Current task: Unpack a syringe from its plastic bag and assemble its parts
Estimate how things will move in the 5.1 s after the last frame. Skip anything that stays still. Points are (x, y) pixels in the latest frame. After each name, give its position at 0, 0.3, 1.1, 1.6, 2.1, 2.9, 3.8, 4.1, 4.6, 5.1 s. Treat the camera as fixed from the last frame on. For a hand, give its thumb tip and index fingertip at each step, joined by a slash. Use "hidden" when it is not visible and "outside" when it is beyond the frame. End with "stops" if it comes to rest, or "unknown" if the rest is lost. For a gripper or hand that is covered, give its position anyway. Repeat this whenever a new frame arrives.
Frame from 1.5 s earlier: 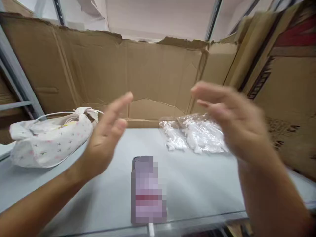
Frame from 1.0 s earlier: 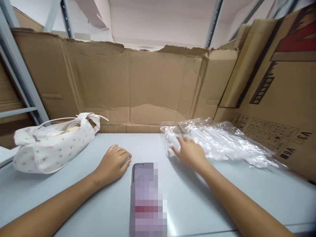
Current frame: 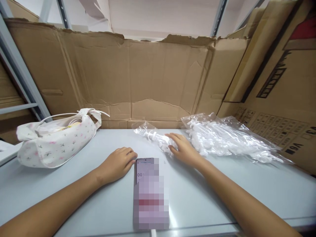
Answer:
clear plastic bag: (156, 137) (155, 137) (153, 139) (153, 141) (153, 143) (149, 144) (156, 143) (155, 142) (158, 138) (162, 131)
clear syringe with white plunger: (154, 136) (154, 137) (157, 139) (154, 140) (153, 142) (149, 144) (152, 143) (146, 143) (118, 137) (109, 142)
bunch of small white nozzle tips: (166, 145) (163, 146) (167, 145) (163, 142) (165, 146) (162, 149) (164, 147) (165, 146) (169, 142) (170, 137)
left hand: (134, 161)/(138, 160) (134, 160)/(138, 160) (133, 147)/(144, 141) (134, 141)/(135, 142) (133, 141)/(134, 143) (131, 141)/(134, 136) (139, 149)/(142, 137) (134, 147)/(136, 145) (114, 139)/(113, 141) (135, 135)/(136, 131)
right hand: (171, 146)/(166, 135) (167, 150)/(162, 141) (172, 142)/(175, 150) (172, 141)/(170, 135) (174, 138)/(171, 135) (170, 143)/(170, 139) (171, 142)/(170, 138) (173, 140)/(173, 136) (179, 137)/(180, 132) (185, 128)/(186, 122)

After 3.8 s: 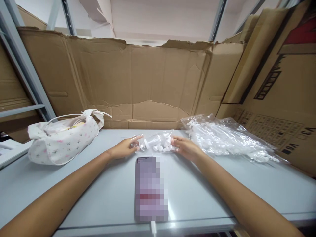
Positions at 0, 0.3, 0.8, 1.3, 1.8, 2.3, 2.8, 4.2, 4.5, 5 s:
clear plastic bag: (156, 142) (155, 141) (158, 137) (162, 131) (166, 127) (163, 124) (167, 127) (164, 137) (151, 176) (158, 178)
clear syringe with white plunger: (152, 141) (147, 141) (120, 137) (113, 140) stops
bunch of small white nozzle tips: (163, 146) (165, 146) (169, 142) (170, 137) (163, 137) (151, 139) (148, 145) hidden hidden hidden
left hand: (140, 148)/(143, 137) (135, 146)/(137, 145) (117, 139)/(115, 140) (136, 135)/(137, 131) (145, 140)/(144, 139) (141, 139)/(139, 138) (146, 144)/(146, 141) (126, 130)/(137, 133) (142, 147)/(141, 143) (143, 156)/(135, 130)
right hand: (171, 141)/(170, 137) (173, 139)/(173, 136) (178, 136)/(179, 132) (184, 128)/(184, 123) (188, 124)/(188, 113) (177, 129)/(178, 120) (167, 136)/(163, 131) (172, 134)/(171, 131) (159, 154)/(158, 136) (160, 149)/(154, 139)

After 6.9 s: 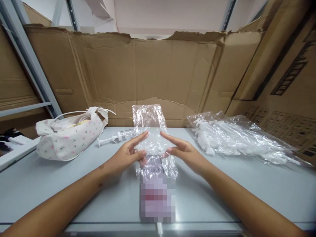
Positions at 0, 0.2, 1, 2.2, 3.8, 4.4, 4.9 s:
clear plastic bag: (153, 142) (159, 135) (155, 130) (159, 125) (123, 141) (126, 148) (126, 148)
clear syringe with white plunger: (118, 138) (118, 138) (118, 138) (118, 138) (114, 129) (123, 144) (131, 141)
small white syringe cap: (138, 132) (138, 132) (138, 132) (138, 132) (124, 110) (134, 123) (146, 120)
left hand: (148, 151)/(148, 132) (147, 149)/(156, 148) (147, 146)/(150, 143) (127, 137)/(126, 123) (119, 122)/(120, 126) (131, 132)/(130, 136) (139, 133)/(140, 132)
right hand: (167, 148)/(161, 133) (171, 142)/(168, 127) (171, 147)/(163, 129) (171, 141)/(163, 130) (135, 146)/(132, 138) (141, 151)/(136, 147) (151, 139)/(139, 130)

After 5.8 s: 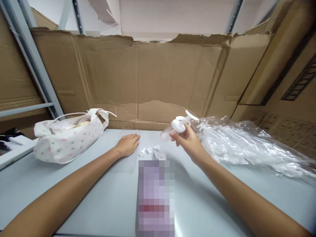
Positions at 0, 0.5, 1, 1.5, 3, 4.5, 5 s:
clear syringe with white plunger: (177, 126) (169, 134) (165, 142) (165, 140) (172, 138) stops
small white syringe cap: (146, 135) (146, 143) (142, 145) hidden hidden (152, 137) hidden
left hand: (140, 142)/(141, 139) (155, 150)/(152, 138) (145, 145)/(143, 153) (145, 137)/(145, 145) (155, 136)/(149, 148) (155, 141)/(155, 135) (156, 136)/(148, 149)
right hand: (170, 132)/(173, 127) (181, 125)/(171, 131) (173, 133)/(161, 139) (177, 132)/(167, 132) (182, 129)/(172, 132) (183, 128)/(175, 132) (186, 129)/(174, 132)

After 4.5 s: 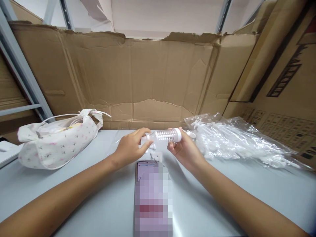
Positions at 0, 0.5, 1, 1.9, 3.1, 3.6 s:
clear syringe with white plunger: (169, 136) (170, 136) (174, 130) (171, 134) (164, 140) (162, 132)
left hand: (151, 141)/(150, 135) (151, 136)/(144, 149) (147, 147)/(148, 147) (142, 154)/(153, 152) (159, 149)/(154, 137) (154, 139)/(149, 131)
right hand: (178, 126)/(171, 130) (181, 127)/(169, 131) (185, 124)/(177, 123) (179, 127)/(172, 127) (170, 132)/(167, 140) (182, 123)/(175, 127)

